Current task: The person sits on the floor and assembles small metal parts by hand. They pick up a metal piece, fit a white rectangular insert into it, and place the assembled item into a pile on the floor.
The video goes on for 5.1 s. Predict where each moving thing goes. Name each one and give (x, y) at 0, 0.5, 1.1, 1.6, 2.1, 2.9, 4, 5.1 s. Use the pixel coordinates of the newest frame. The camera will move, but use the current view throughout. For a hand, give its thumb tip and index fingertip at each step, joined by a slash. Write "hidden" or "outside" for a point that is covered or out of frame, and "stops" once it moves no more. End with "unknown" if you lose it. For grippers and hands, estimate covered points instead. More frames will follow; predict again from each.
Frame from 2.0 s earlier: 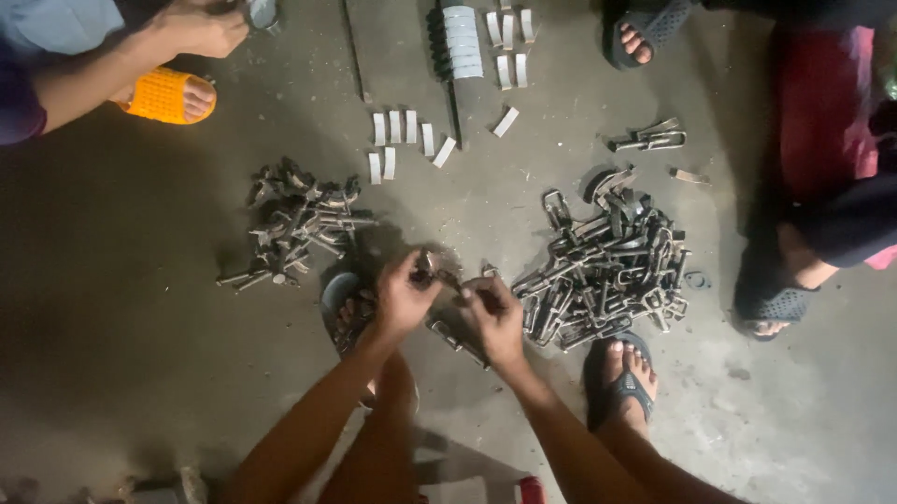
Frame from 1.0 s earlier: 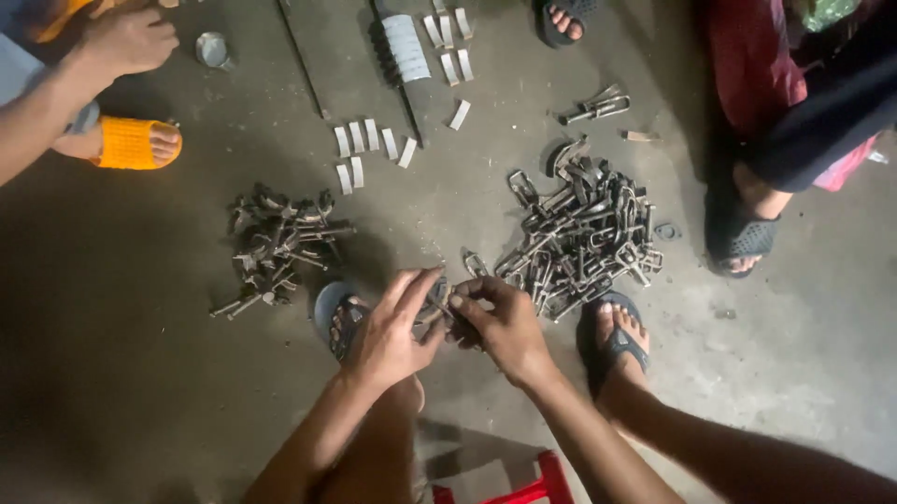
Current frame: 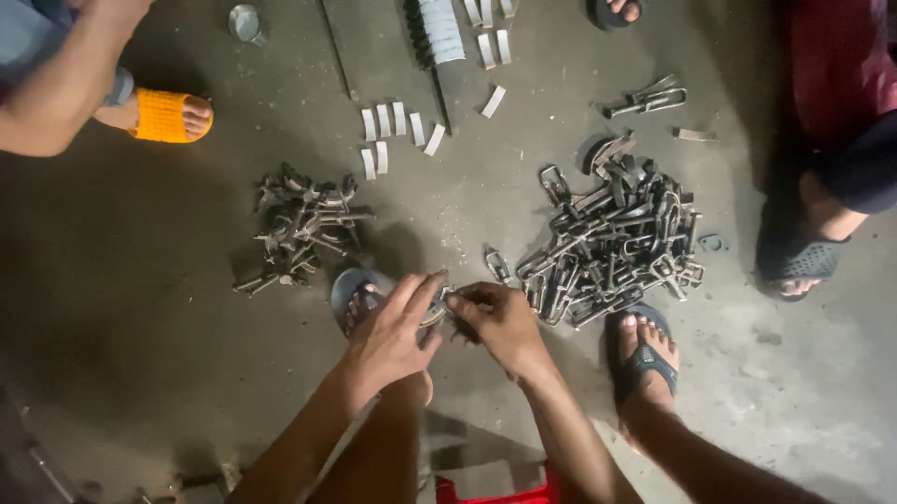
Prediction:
curved metal shoe with lining: (433, 307) (443, 297) (444, 293) (444, 293) (436, 279) (433, 261) (434, 259) (462, 277)
metal loop clamp with bolt: (450, 304) (463, 307) (461, 298) (460, 297) (466, 291) (466, 280) (466, 278) (481, 289)
left hand: (438, 324)/(446, 276) (449, 314)/(455, 273) (447, 317)/(453, 269) (456, 311)/(460, 266) (444, 300)/(444, 256) (434, 285)/(445, 235) (436, 286)/(443, 235) (459, 307)/(475, 258)
right hand: (447, 302)/(451, 299) (454, 295)/(459, 297) (460, 291)/(464, 293) (461, 288)/(463, 289) (473, 320)/(479, 293) (474, 304)/(487, 295) (481, 292)/(483, 313) (471, 290)/(475, 279)

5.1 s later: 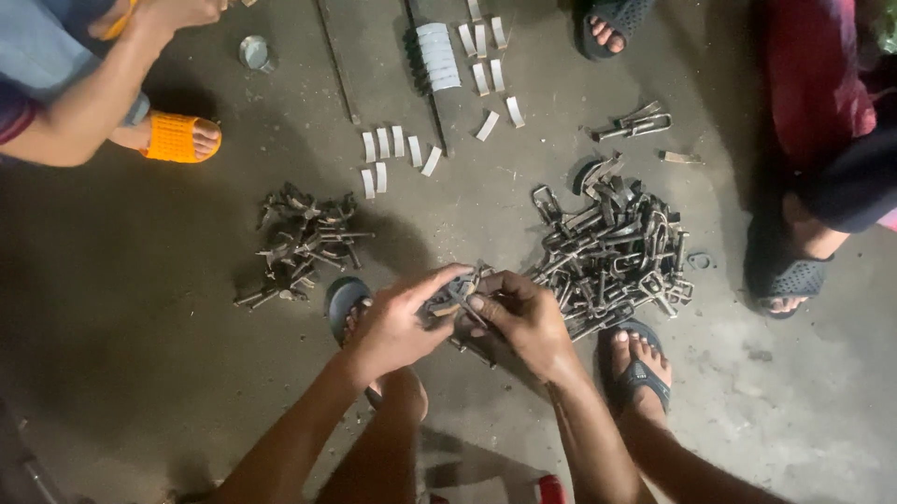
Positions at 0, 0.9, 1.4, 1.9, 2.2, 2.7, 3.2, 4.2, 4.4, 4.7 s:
curved metal shoe with lining: (451, 293) (461, 294) (463, 298) (462, 295) (461, 292) (420, 267) (421, 276) (419, 280) (432, 290) (440, 302)
metal loop clamp with bolt: (469, 304) (476, 306) (475, 308) (474, 308) (473, 307) (455, 288) (451, 296) (442, 304) (446, 312) (454, 327)
left hand: (449, 322)/(463, 275) (457, 322)/(475, 274) (463, 313)/(479, 269) (461, 315)/(480, 269) (457, 322)/(468, 273) (428, 296)/(420, 244) (429, 298)/(422, 252) (418, 302)/(424, 263) (426, 314)/(436, 270) (434, 319)/(449, 284)
right hand: (459, 305)/(465, 295) (472, 297)/(475, 295) (470, 298)/(472, 296) (474, 297)/(475, 298) (467, 303)/(469, 300) (474, 311)/(477, 301) (478, 302)/(470, 332) (443, 329)/(448, 334) (434, 341)/(450, 342) (443, 360)/(449, 367)

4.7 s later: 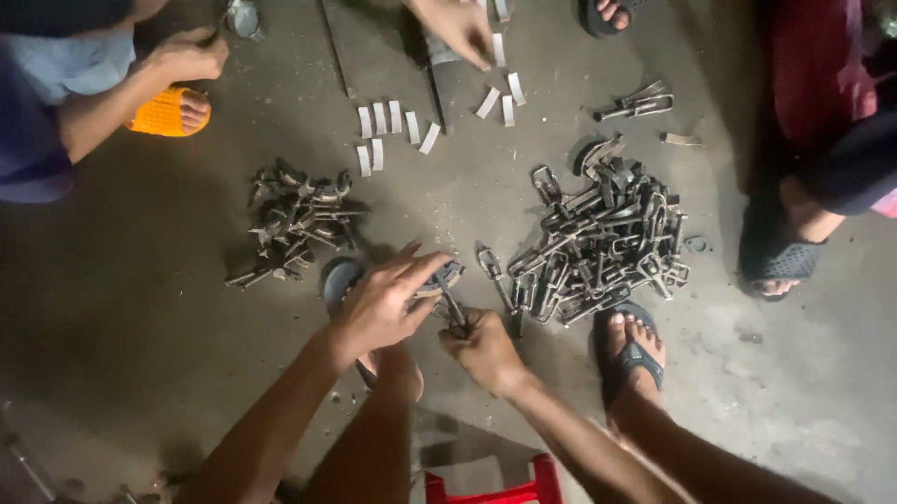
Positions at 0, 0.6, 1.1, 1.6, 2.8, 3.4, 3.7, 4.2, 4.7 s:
curved metal shoe with lining: (440, 277) (439, 269) (429, 272) (421, 275) (442, 272) (444, 280) (444, 279) (436, 277) (407, 274)
metal loop clamp with bolt: (453, 304) (456, 299) (449, 297) (440, 299) (463, 273) (463, 292) (464, 292) (456, 288) (446, 291)
left hand: (433, 294)/(449, 259) (435, 292)/(448, 247) (428, 300)/(440, 248) (429, 308)/(439, 262) (424, 296)/(418, 263) (427, 296)/(421, 276) (422, 293)/(417, 274) (422, 330)/(419, 253) (431, 295)/(412, 258)
right hand: (441, 338)/(447, 344) (447, 339)/(451, 343) (447, 339)/(456, 340) (429, 338)/(435, 349) (457, 294)/(458, 283) (445, 304)/(458, 300) (452, 299)/(455, 291) (446, 305)/(444, 302) (448, 273)/(454, 275)

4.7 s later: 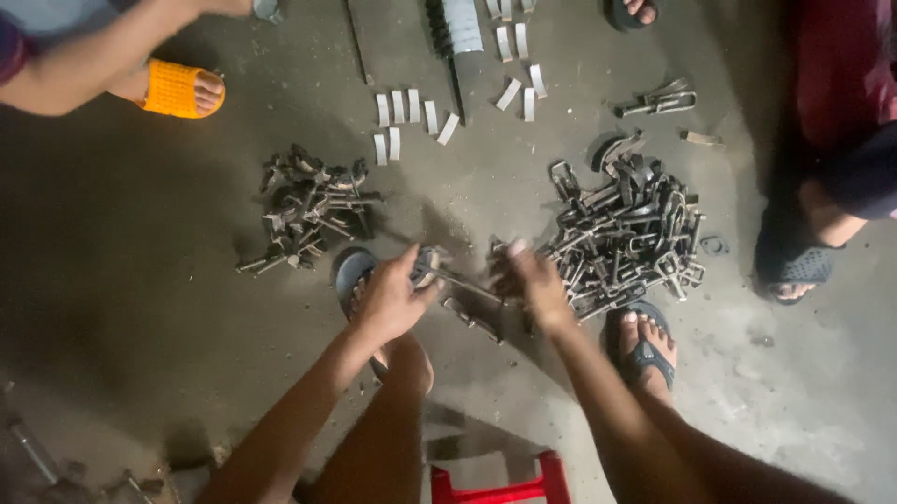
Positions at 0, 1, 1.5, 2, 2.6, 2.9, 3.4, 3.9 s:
curved metal shoe with lining: (425, 266) (402, 277) (413, 289) (410, 285) (411, 279) (413, 276) (409, 262) (413, 256)
metal loop clamp with bolt: (464, 284) (441, 281) (443, 292) (440, 287) (448, 284) (450, 281) (436, 276) (439, 288)
metal loop clamp used as a wrench: (471, 319) (490, 279) (483, 291) (483, 288) (505, 287) (507, 284) (476, 291) (461, 345)
left hand: (449, 288)/(430, 250) (442, 294)/(401, 271) (451, 311)/(419, 284) (446, 298)/(407, 279) (453, 290)/(435, 262) (448, 288)/(423, 252) (415, 293)/(411, 221) (423, 303)/(420, 239)
right hand: (467, 266)/(471, 269) (454, 301)/(477, 273) (451, 297)/(472, 289) (475, 273)/(478, 285) (499, 265)/(486, 287) (494, 261)/(480, 285) (452, 288)/(451, 284) (457, 288)/(479, 328)

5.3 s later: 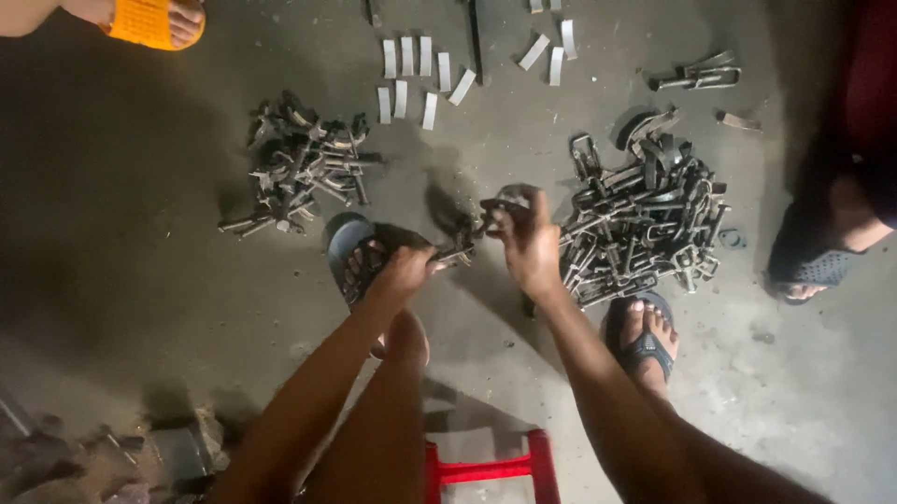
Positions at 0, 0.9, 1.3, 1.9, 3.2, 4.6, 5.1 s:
curved metal shoe with lining: (498, 216) (474, 244) (486, 230) hidden hidden hidden hidden
metal loop clamp with bolt: (476, 232) (458, 251) (464, 255) hidden hidden hidden hidden
metal loop clamp used as a wrench: (448, 258) (441, 256) (439, 262) (460, 290) (460, 309) stops
left hand: (438, 269)/(438, 251) (434, 262)/(426, 251) (433, 264)/(428, 249) (356, 229)/(353, 233) (447, 324)/(458, 311) (477, 315)/(473, 315) (478, 306)/(469, 289)
right hand: (489, 209)/(509, 193) (477, 228)/(487, 227) (491, 236)/(492, 226) (453, 308)/(461, 301) (748, 168)/(736, 167) (681, 224)/(706, 214) (692, 233)/(730, 242)

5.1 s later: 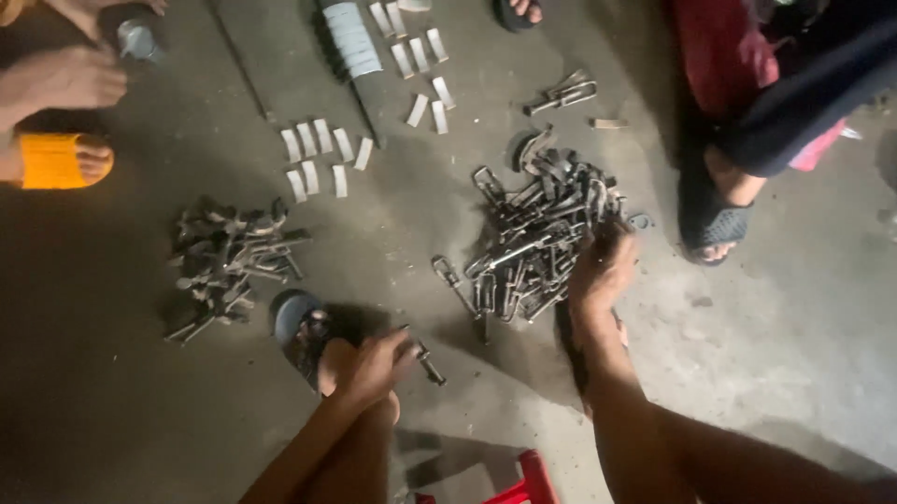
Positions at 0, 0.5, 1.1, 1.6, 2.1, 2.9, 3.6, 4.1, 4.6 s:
dark metal clamp piece: hidden (341, 296) (332, 304) (332, 264) (338, 276) (336, 268) stops
curved metal shoe with pale coated face: (363, 67) (363, 67) (356, 71) (388, 244) (382, 275) (368, 271) (362, 269) stops
white rectangular insert: (339, 181) (339, 181) (339, 181) (339, 181) (339, 181) (339, 181) (363, 204) (380, 279) (372, 273)
left hand: (417, 350)/(409, 336) (345, 301)/(358, 283) (337, 308)/(340, 292) (332, 281)/(315, 290) (338, 275)/(339, 298) (344, 268)/(343, 288) (335, 273)/(335, 291) (350, 271)/(346, 277) (344, 274)/(342, 269)
right hand: (582, 232)/(611, 232) (366, 193)/(368, 189) (342, 116)/(344, 110) (397, 217)/(402, 229) (401, 261)/(407, 266) (389, 255)/(398, 266) (360, 217)/(372, 222) (380, 276)/(381, 285) (375, 266)/(379, 278)

